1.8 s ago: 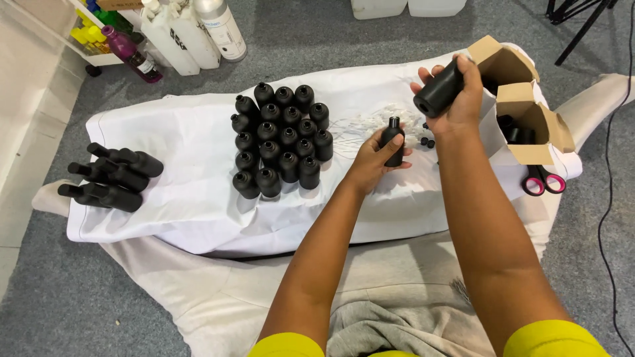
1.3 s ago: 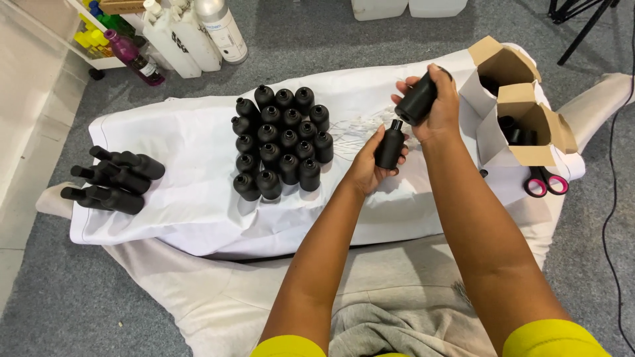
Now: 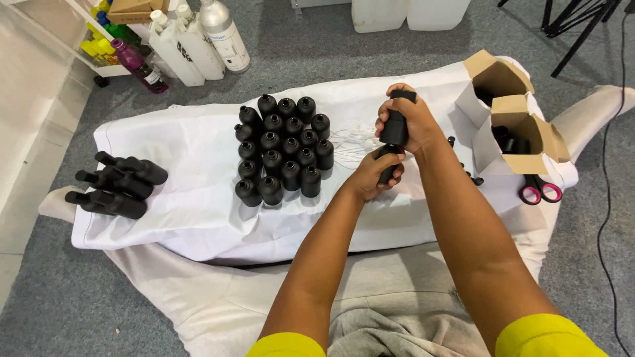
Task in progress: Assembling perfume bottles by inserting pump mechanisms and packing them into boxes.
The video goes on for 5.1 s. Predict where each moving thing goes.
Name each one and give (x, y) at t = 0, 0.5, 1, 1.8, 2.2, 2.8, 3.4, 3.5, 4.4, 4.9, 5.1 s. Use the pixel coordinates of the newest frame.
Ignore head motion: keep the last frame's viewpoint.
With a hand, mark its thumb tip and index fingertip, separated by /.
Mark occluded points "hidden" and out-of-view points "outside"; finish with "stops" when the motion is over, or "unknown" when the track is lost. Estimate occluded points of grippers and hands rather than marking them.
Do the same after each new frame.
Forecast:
black cylindrical pressing tool: (398, 118) (397, 118) (398, 118) (405, 111) (439, 78) (428, 102) (395, 116) (394, 115) (395, 120) (402, 123) (428, 107)
left hand: (402, 155)/(399, 155) (405, 162)/(402, 158) (403, 162)/(399, 160) (403, 152)/(404, 154) (383, 142)/(404, 141) (404, 157)/(397, 143) (404, 161)/(400, 154) (404, 162)/(400, 154) (404, 168)/(403, 157) (408, 170)/(405, 161) (411, 176)/(407, 163)
right hand: (389, 102)/(391, 90) (383, 98)/(390, 93) (386, 101)/(392, 93) (401, 85)/(409, 81) (465, 54)/(461, 41) (432, 74)/(440, 70) (383, 96)/(390, 86) (378, 102)/(389, 86) (382, 108)/(389, 97) (390, 105)/(401, 95) (423, 81)/(440, 73)

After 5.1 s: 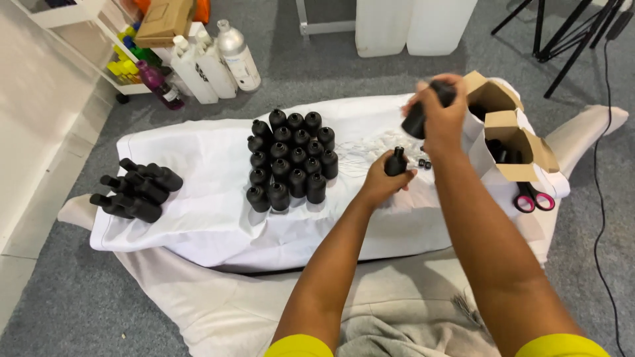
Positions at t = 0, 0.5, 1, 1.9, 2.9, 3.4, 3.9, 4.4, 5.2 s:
matte black perfume bottle: (396, 166) (391, 132) (383, 127) (388, 121) (392, 162) (392, 163) (392, 159) stops
black cylindrical pressing tool: (428, 109) (441, 104) (439, 99) (438, 101) (398, 121) (397, 124) (397, 119) (437, 86) (433, 110)
left hand: (412, 174)/(408, 162) (404, 143)/(392, 114) (393, 139)/(372, 109) (395, 118)/(400, 103) (409, 164)/(405, 158) (406, 167)/(403, 163) (408, 161)/(404, 158) (413, 156)/(407, 154) (413, 159)/(407, 156)
right hand: (423, 85)/(439, 79) (440, 88)/(447, 71) (428, 90)/(445, 75) (435, 86)/(447, 76) (385, 109)/(388, 96) (382, 111)/(389, 101) (383, 99)/(393, 93) (425, 78)/(447, 61) (433, 111)/(440, 89)

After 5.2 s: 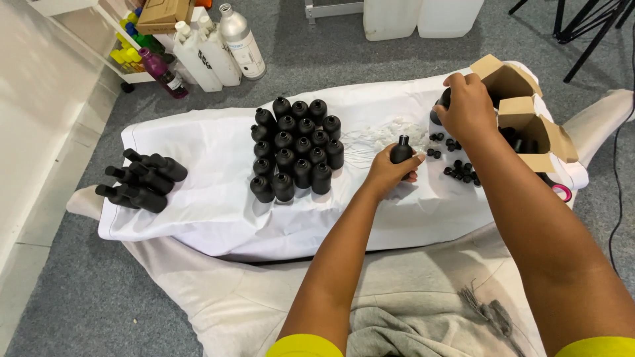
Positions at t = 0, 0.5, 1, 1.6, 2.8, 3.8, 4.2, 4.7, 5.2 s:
matte black perfume bottle: (401, 155) (404, 160) (382, 135) (389, 126) (403, 130) (406, 147) (406, 155) (403, 170) (401, 172)
black cylindrical pressing tool: (442, 107) (437, 111) (456, 108) stops
left hand: (421, 159)/(414, 155) (423, 165)/(416, 158) (392, 143)/(378, 111) (407, 136)/(384, 96) (404, 141)/(394, 113) (412, 154)/(400, 128) (413, 166)/(400, 143) (411, 180)/(394, 158) (412, 182)/(393, 156)
right hand: (441, 108)/(450, 85) (420, 111)/(422, 95) (413, 120)/(406, 115) (409, 121)/(402, 110) (414, 116)/(410, 112) (407, 125)/(405, 123) (413, 141)/(410, 135) (451, 148)/(448, 146) (447, 154)/(448, 147)

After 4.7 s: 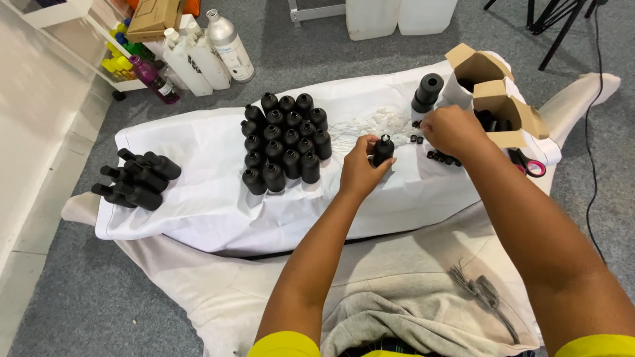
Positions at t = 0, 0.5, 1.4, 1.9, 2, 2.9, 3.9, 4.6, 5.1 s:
small black collar ring: hidden (423, 133) (386, 99) (386, 96) (385, 97) (388, 122) (393, 117) (392, 124) (390, 132)
left hand: (393, 162)/(376, 142) (394, 164)/(375, 140) (387, 107)/(389, 90) (383, 103)/(382, 95) (383, 102)/(383, 95) (387, 156)/(378, 135) (391, 137)/(383, 125) (391, 152)/(384, 130) (391, 155)/(384, 133)
right hand: (430, 131)/(427, 129) (426, 137)/(427, 131) (394, 94)/(391, 101) (392, 91)/(389, 99) (391, 93)/(387, 101) (389, 118)/(391, 117) (398, 112)/(397, 112) (396, 119)/(395, 117) (391, 126)/(394, 125)

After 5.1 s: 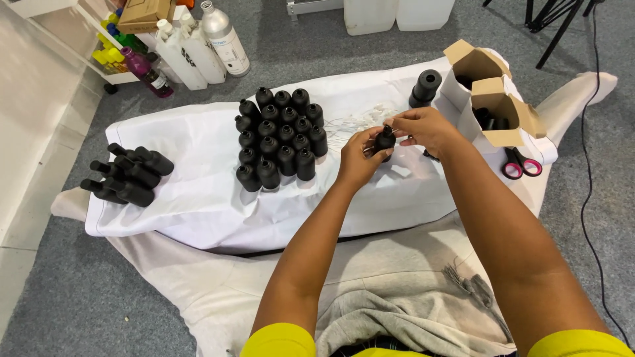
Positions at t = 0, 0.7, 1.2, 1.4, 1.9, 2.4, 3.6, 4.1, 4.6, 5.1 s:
matte black perfume bottle: (384, 144) (384, 148) (383, 148) (384, 148) (383, 149) (383, 148) (374, 147) (370, 148) stops
left hand: (388, 152)/(382, 129) (389, 158)/(381, 136) (390, 158)/(380, 136) (391, 159)/(380, 136) (390, 159)/(380, 137) (390, 158)/(380, 136) (371, 135)/(376, 130) (380, 138)/(379, 133) stops

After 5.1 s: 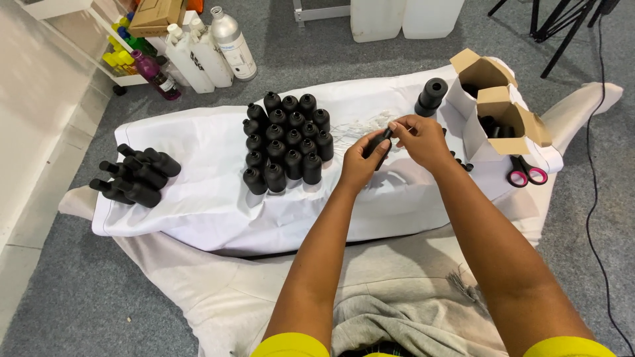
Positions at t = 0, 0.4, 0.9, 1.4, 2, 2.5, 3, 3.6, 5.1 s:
small black collar ring: (388, 132) (371, 127) (371, 131) (372, 132) (380, 137) (380, 138) (380, 138) (380, 138) hidden
black perfume bottle cap: hidden hidden hidden hidden hidden hidden hidden (496, 97) (376, 128)
left hand: (388, 142)/(384, 133) (369, 134)/(369, 117) (385, 141)/(373, 123) (390, 146)/(375, 124) (391, 152)/(373, 119) (399, 151)/(384, 117) (391, 161)/(379, 127) (388, 159)/(374, 126) (381, 149)/(366, 137)
right hand: (394, 126)/(393, 127) (390, 127)/(384, 126) (387, 133)/(381, 136) (492, 104)/(494, 103) (499, 121)/(503, 122) (500, 122)/(505, 127) (510, 132)/(508, 128) (505, 99)/(504, 91) (381, 123)/(376, 117)

